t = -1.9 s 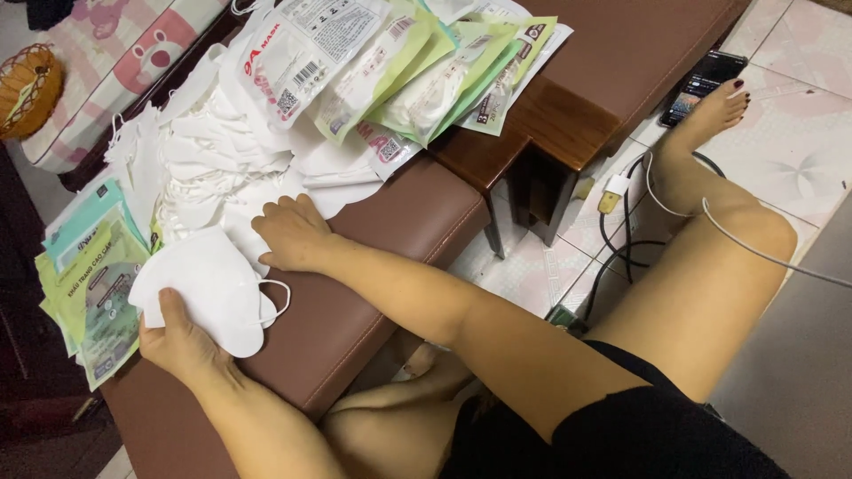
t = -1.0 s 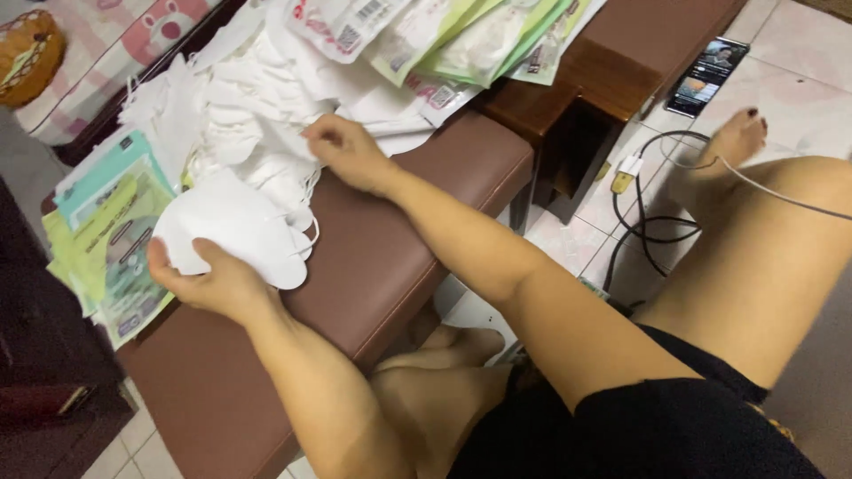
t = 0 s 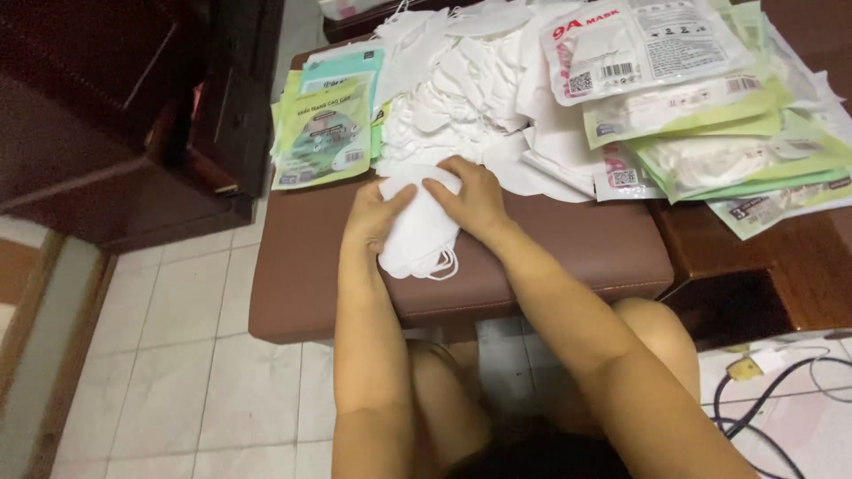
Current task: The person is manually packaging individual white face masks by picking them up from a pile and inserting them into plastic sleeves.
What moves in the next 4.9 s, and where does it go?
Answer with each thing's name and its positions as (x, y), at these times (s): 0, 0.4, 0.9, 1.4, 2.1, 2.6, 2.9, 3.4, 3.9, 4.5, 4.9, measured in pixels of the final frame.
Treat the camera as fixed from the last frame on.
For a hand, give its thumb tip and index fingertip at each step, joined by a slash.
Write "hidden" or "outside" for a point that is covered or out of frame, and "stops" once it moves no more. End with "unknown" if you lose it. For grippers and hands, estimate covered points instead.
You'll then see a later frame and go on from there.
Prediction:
stack of white face masks: (418, 224) (383, 181) (341, 183) (339, 186) (380, 194) (373, 197) (352, 195) (398, 207) (388, 212) (389, 188) (404, 214)
white face mask: hidden hidden hidden hidden (447, 210) (445, 203) (432, 176) (417, 175) (424, 157) (475, 110) (420, 166)
left hand: (412, 182)/(404, 181) (352, 171)/(300, 153) (303, 190)/(300, 167) (303, 189)/(302, 169) (346, 185)/(353, 165) (340, 189)/(345, 169) (318, 192)/(321, 171) (371, 160)/(381, 166) (342, 164)/(364, 166) (293, 173)/(359, 161) (347, 166)/(381, 162)
right hand: (431, 185)/(436, 175) (443, 268)/(438, 254) (443, 218)/(432, 194) (448, 196)/(446, 189) (437, 197)/(447, 151) (438, 188)/(445, 160) (444, 153)/(448, 145) (439, 154)/(444, 152) (460, 130)/(467, 131) (489, 95)/(512, 115) (454, 130)/(466, 136)

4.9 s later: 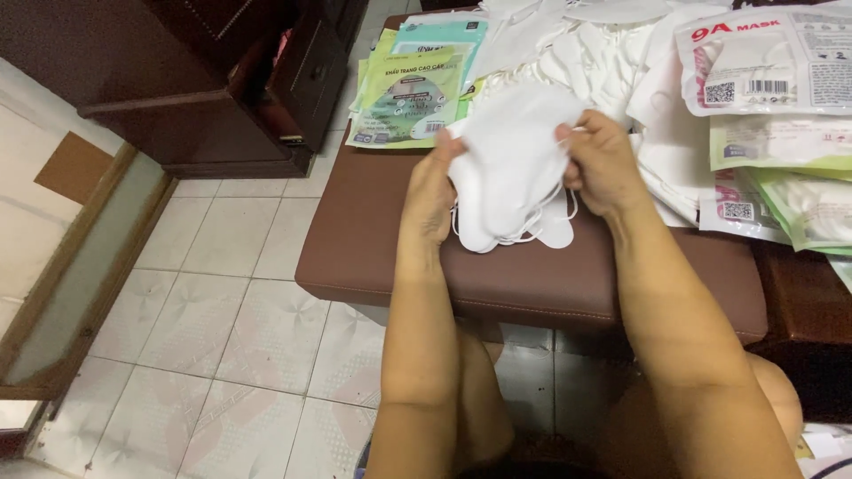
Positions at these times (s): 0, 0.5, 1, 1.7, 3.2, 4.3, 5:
stack of white face masks: (485, 200) (462, 174) (425, 165) (410, 144) (426, 156) (451, 156) (474, 166)
white face mask: (514, 153) (464, 163) hidden hidden hidden hidden hidden
white face mask: (554, 226) (537, 203) (536, 122) (414, 132) hidden hidden hidden
white face mask: hidden hidden hidden (524, 145) (539, 117) (451, 138) hidden
white face mask: hidden hidden hidden hidden (506, 190) (516, 186) (477, 150)
left hand: (443, 137)/(471, 141) (438, 143)/(439, 147) (395, 143)/(396, 145) (386, 137)/(377, 136) (404, 144)/(397, 141) (427, 142)/(417, 137) (453, 148)/(446, 145)
right hand: (559, 122)/(570, 131) (525, 187)/(543, 152) (576, 122)/(581, 120) (552, 164)/(563, 139) (566, 120)/(570, 122) (517, 183)/(526, 162) (543, 170)/(568, 119)

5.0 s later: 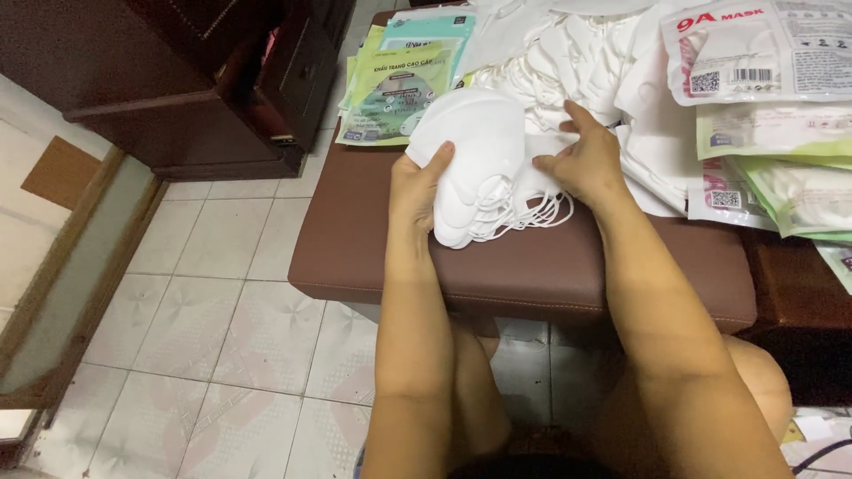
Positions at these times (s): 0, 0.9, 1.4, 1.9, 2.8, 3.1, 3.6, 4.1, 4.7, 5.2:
stack of white face masks: (473, 162) (470, 162) (470, 164) (465, 179) (466, 165) (464, 170) (464, 161) (462, 160) (475, 175) (459, 163)
white face mask: (539, 170) (534, 166) (534, 143) (503, 126) (467, 142) hidden hidden hidden hidden hidden
white face mask: hidden hidden hidden hidden (529, 173) (525, 173) (535, 159) (564, 114) (528, 133) (456, 143)
left hand: (451, 145)/(444, 141) (447, 144)/(439, 140) (448, 145)/(439, 141) (447, 148)/(450, 147) (451, 145)/(440, 149) (451, 151)/(433, 151) (453, 144)/(432, 141) (442, 149)/(440, 147) (471, 147)/(468, 148) (457, 140)/(386, 114)
right hand: (542, 166)/(567, 113) (533, 174)/(547, 138) (550, 136)/(556, 129) (534, 140)/(549, 98) (542, 130)/(563, 99) (529, 169)/(548, 133) (570, 120)/(570, 116) (631, 95)/(630, 91) (597, 108)/(599, 103) (543, 135)/(549, 129)

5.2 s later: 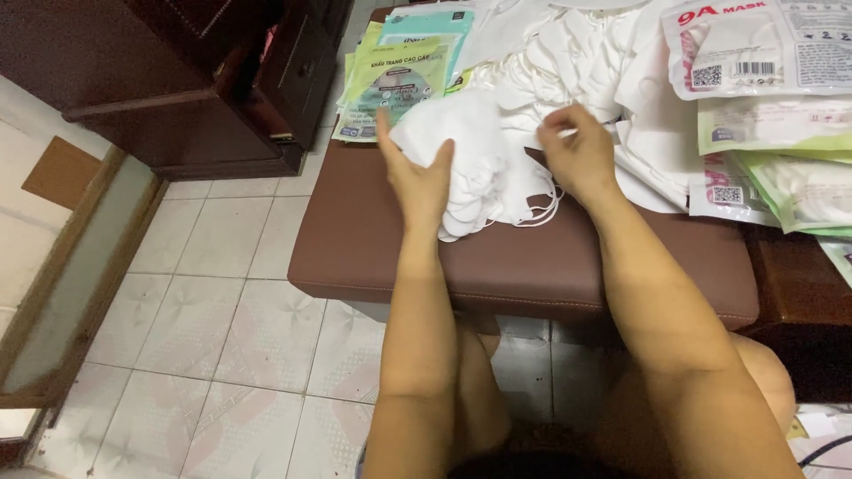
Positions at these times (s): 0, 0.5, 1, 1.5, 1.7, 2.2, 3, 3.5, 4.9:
stack of white face masks: (459, 160) (468, 163) (462, 164) (474, 160) (462, 158) (453, 159) (447, 154) (445, 150) (473, 141)
white face mask: (522, 176) (532, 166) (567, 88) (482, 130) (462, 139) hidden hidden hidden hidden
white face mask: hidden hidden (520, 184) (520, 184) (523, 173) (541, 107) (445, 119) hidden hidden
white face mask: hidden hidden hidden hidden hidden hidden (529, 134) (554, 83) (473, 117)
left hand: (457, 137)/(385, 111) (436, 160)/(457, 151) (443, 125)/(443, 139) (452, 134)/(452, 141) (433, 137)/(429, 137) (426, 142)/(425, 139) (423, 128)/(408, 130) (422, 130)/(410, 130) (444, 133)/(441, 130)
right hand: (544, 131)/(549, 124) (540, 147)/(545, 138) (576, 98)/(578, 100) (545, 115)/(547, 117) (524, 172)/(541, 146) (576, 104)/(587, 97) (530, 148)/(532, 131) (590, 94)/(589, 92) (568, 113)/(571, 94)

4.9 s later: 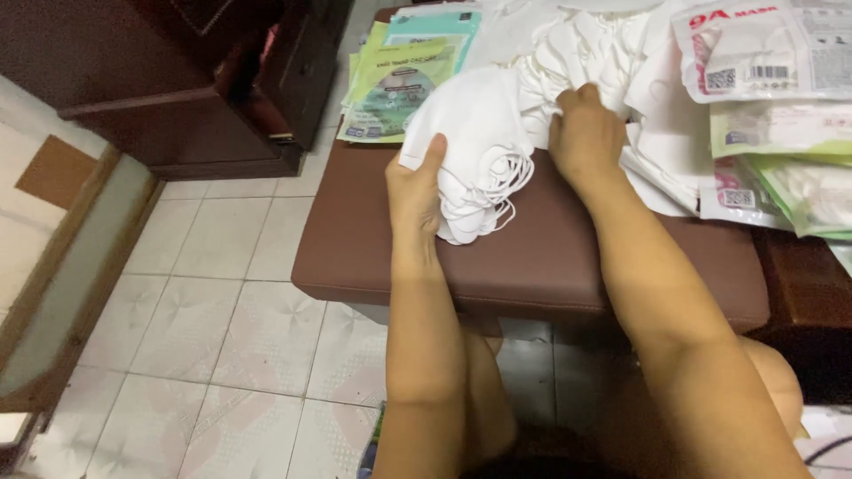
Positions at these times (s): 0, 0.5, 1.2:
stack of white face masks: (469, 150) (468, 152) (439, 151)
left hand: (440, 142)/(437, 139) (442, 140)/(429, 137) (412, 139)/(399, 135)
right hand: (563, 121)/(565, 103) (611, 157)/(614, 128) (475, 194)/(483, 179)

